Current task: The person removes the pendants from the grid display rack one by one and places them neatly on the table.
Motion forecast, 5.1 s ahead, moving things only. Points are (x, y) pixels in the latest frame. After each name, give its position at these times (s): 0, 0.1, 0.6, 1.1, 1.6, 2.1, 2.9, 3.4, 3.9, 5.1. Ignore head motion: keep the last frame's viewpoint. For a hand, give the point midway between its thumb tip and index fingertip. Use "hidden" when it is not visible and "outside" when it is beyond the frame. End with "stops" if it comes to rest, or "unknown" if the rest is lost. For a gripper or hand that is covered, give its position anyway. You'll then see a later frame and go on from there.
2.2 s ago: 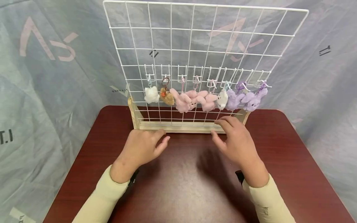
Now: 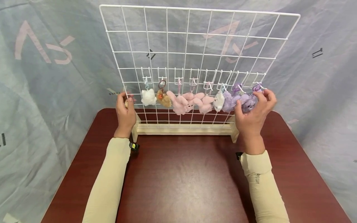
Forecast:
purple plush bunny pendant: (249, 103) (247, 103) (245, 99) (245, 102) (247, 107) (233, 122) (219, 146) (226, 166) (227, 164) (226, 157)
right hand: (248, 96) (247, 95) (245, 91) (247, 94) (246, 99) (231, 115) (218, 144) (220, 153) (219, 155) (232, 117)

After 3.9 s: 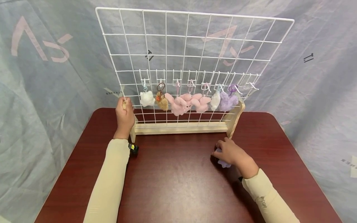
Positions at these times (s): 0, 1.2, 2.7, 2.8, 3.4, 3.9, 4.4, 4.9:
purple plush bunny pendant: (227, 102) (227, 102) (230, 103) (230, 103) (228, 107) (229, 108) (220, 114) (210, 123)
right hand: (216, 152) (228, 116) (229, 104) (228, 104) (229, 101) (228, 103) (219, 109) (208, 117)

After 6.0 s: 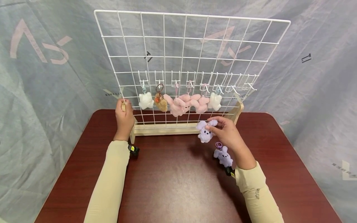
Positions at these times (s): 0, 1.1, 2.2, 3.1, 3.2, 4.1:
purple plush bunny pendant: (206, 132) (207, 153) (208, 158) (210, 155) stops
right hand: (207, 125) (208, 147) (209, 150) (211, 147) (211, 145) (216, 107)

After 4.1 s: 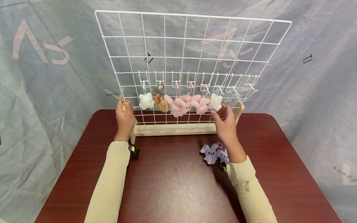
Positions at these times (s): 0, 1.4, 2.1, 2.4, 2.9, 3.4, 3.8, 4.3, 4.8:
white plush bear pendant: (215, 102) (219, 104) (217, 106) (218, 106) (219, 108) (217, 117) (218, 120) (209, 124) (200, 128)
right hand: (216, 108) (222, 100) (220, 103) (218, 102) (213, 106) (209, 113) (209, 114) (202, 120) (200, 123)

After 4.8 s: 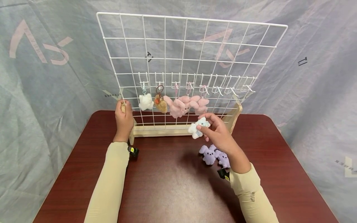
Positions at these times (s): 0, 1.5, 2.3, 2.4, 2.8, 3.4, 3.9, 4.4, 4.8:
white plush bear pendant: (199, 128) (193, 149) (194, 152) (194, 152) (195, 156) stops
right hand: (199, 124) (189, 144) (191, 149) (192, 149) (194, 151) (193, 151) (194, 149) (194, 148) (192, 141)

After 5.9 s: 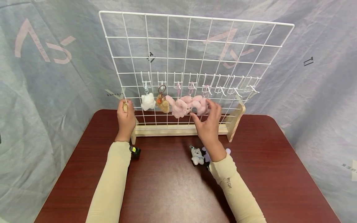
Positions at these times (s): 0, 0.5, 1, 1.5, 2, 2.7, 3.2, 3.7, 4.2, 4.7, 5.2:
pink plush bunny pendant: (201, 105) (199, 105) (196, 107) (197, 116) (198, 118) (197, 119) (198, 119) (198, 120) (195, 123) (191, 127) (187, 131)
right hand: (199, 106) (199, 106) (194, 105) (200, 104) (202, 104) (201, 103) (202, 103) (201, 104) (195, 111) (190, 115) (184, 123)

